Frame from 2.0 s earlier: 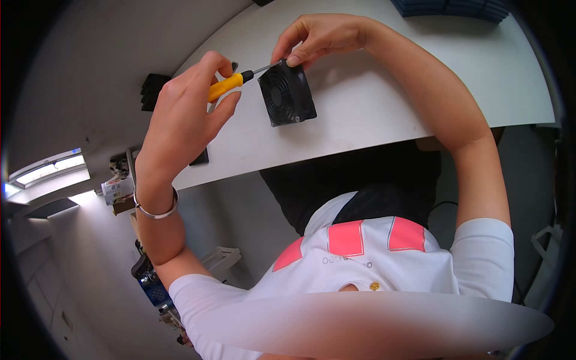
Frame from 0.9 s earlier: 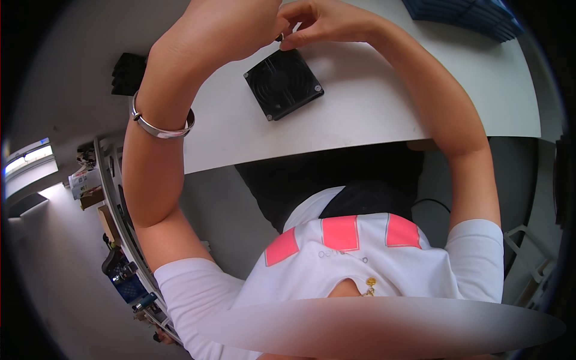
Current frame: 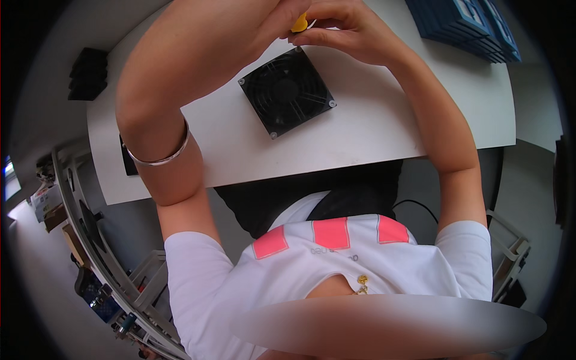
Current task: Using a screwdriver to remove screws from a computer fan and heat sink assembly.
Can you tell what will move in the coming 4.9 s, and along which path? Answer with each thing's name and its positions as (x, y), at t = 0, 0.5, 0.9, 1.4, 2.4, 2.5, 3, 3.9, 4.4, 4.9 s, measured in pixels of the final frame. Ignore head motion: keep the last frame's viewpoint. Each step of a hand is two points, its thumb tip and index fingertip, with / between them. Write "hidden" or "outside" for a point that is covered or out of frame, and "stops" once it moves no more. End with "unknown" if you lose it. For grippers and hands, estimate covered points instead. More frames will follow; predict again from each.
yellow-handled screwdriver: (300, 23) (304, 37) hidden hidden hidden hidden hidden hidden hidden hidden
left hand: (311, 4)/outside outside (332, 3)/outside outside (311, 3)/outside (310, 10)/outside (299, 0)/outside (308, 18)/(286, 0) (299, 7)/(283, 1) (301, 3)/outside
right hand: (296, 45)/(282, 33) (316, 35)/(303, 19) (312, 42)/(298, 23) (304, 35)/(294, 24) (312, 33)/(302, 19) (306, 37)/(294, 24) (305, 38)/(291, 22) (305, 38)/(298, 32) (305, 37)/(292, 26) (301, 38)/(292, 28)

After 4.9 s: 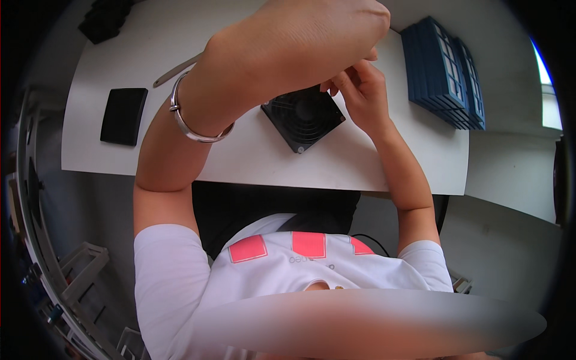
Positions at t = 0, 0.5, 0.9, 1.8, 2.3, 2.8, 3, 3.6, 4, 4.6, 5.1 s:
black computer fan with wire grille: (303, 113) (302, 113) (302, 114) (302, 111) (309, 107) (307, 113) (299, 118) (297, 110) (297, 105) (292, 108) (285, 91)
yellow-handled screwdriver: hidden hidden hidden hidden (328, 40) (337, 37) (359, 14) (242, 65) (244, 65) (226, 51) (207, 37)
left hand: (361, 48)/(349, 31) (363, 42)/(346, 28) (353, 46)/(340, 40) (364, 49)/(337, 35) (364, 3)/outside outside outside (270, 79)/(262, 78) (266, 79)/(260, 75) (262, 75)/(257, 72) (210, 19)/(222, 2)
right hand: (327, 70)/(323, 59) (323, 68)/(316, 64) (322, 69)/(316, 61) (319, 68)/(314, 59) (325, 71)/(321, 64) (324, 76)/(319, 73) (318, 80)/(315, 80) (317, 76)/(314, 81) (321, 73)/(316, 78) (319, 77)/(315, 73) (320, 68)/(312, 74)

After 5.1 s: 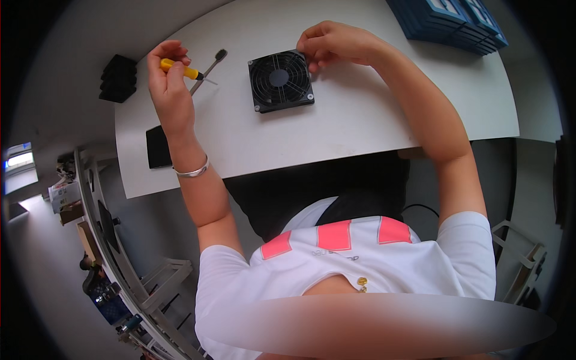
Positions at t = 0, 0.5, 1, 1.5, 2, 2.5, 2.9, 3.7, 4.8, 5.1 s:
black computer fan with wire grille: (280, 81) (280, 73) (284, 74) (284, 75) (285, 78) (283, 78) (289, 75) (297, 79) (309, 86) (309, 86)
yellow-handled screwdriver: (187, 72) (261, 90) (276, 84) (284, 84) (290, 83) (267, 89) (275, 87) (264, 98) (251, 89) (255, 92)
left hand: (182, 59)/(182, 44) (243, 78)/(234, 66) (266, 68)/(263, 54) (276, 76)/(278, 56) (292, 70)/(296, 52) (254, 70)/(249, 53) (266, 72)/(256, 65) (269, 89)/(245, 86) (250, 66)/(247, 56) (245, 75)/(243, 60)
right hand: (299, 48)/(299, 56) (309, 55)/(312, 63) (294, 58)/(286, 41) (302, 94)/(270, 70) (301, 98)/(263, 65) (301, 97)/(270, 72) (303, 100)/(275, 64) (301, 108)/(290, 51) (264, 105)/(250, 95) (263, 109)/(251, 96)

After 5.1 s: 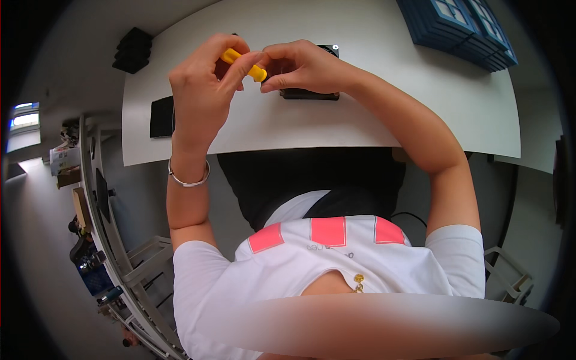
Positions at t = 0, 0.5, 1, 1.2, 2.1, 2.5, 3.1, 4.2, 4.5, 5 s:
black computer fan with wire grille: (310, 74) (310, 74) (310, 74) (310, 74) (287, 100) (284, 103) (268, 97) (248, 77) (246, 80) (239, 68)
yellow-handled screwdriver: (255, 71) (254, 74) (237, 85) (227, 102) (237, 128) (232, 123) (242, 110) (225, 77) (225, 79) (215, 71)
left hand: (247, 55)/(248, 41) (243, 58)/(242, 52) (228, 54)/(233, 54) (204, 67)/(222, 73) (269, 115)/(249, 86) (267, 113)/(236, 82) (286, 126)/(238, 68) (258, 107)/(217, 48) (254, 109)/(218, 50) (251, 98)/(213, 39)
right hand: (261, 89)/(252, 78) (262, 89)/(257, 81) (268, 70)/(254, 57) (299, 91)/(271, 53) (282, 70)/(271, 94) (274, 67)/(260, 95) (264, 60)/(248, 89) (290, 71)/(258, 96) (291, 76)/(256, 98) (286, 78)/(249, 86)

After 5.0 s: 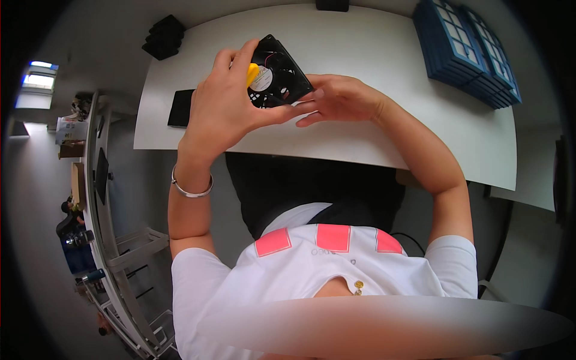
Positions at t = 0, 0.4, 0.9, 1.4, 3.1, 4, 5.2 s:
black computer fan with wire grille: (273, 76) (296, 92) (304, 80) (307, 86) (333, 98) (339, 100) (339, 101)
yellow-handled screwdriver: (252, 75) (265, 141) (257, 128) (260, 123) (317, 37) (324, 40) (323, 39)
left hand: (281, 106)/(256, 44) (265, 81)/(297, 93) (267, 87)/(278, 99) (278, 107)/(280, 112) (336, 21)/(329, 26) (341, 36)/(334, 26) (344, 28)/(333, 17)
right hand: (316, 93)/(279, 95) (303, 86)/(286, 61) (305, 67)/(301, 56) (304, 69)/(301, 62) (323, 86)/(329, 74) (330, 88)/(337, 76) (320, 61)/(324, 51)

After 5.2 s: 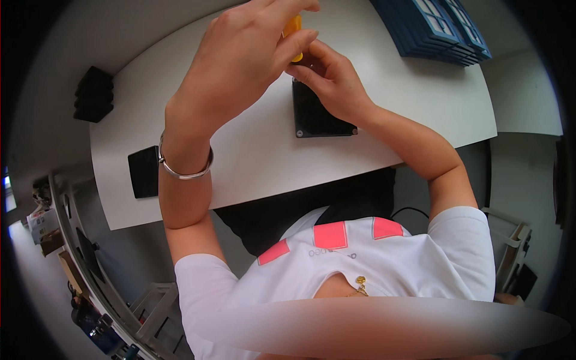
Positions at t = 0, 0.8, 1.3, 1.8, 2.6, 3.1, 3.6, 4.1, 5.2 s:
yellow-handled screwdriver: (295, 47) (299, 60) (296, 53) (300, 53) (309, 32) (313, 33) (311, 35) (310, 35) (325, 25)
left hand: (322, 29)/(301, 14) (317, 37)/(297, 34) (322, 25)/(295, 21) (320, 31)/(296, 22) (324, 37)/(307, 23) (322, 43)/(307, 26) (323, 44)/(305, 30) (326, 50)/(301, 40) (320, 42)/(291, 34)
right hand: (286, 71)/(287, 57) (287, 74)/(290, 57) (287, 71)/(290, 51) (286, 70)/(290, 52) (289, 71)/(292, 52) (290, 72)/(293, 55) (290, 72)/(294, 53) (289, 72)/(292, 55) (295, 65)/(297, 47)

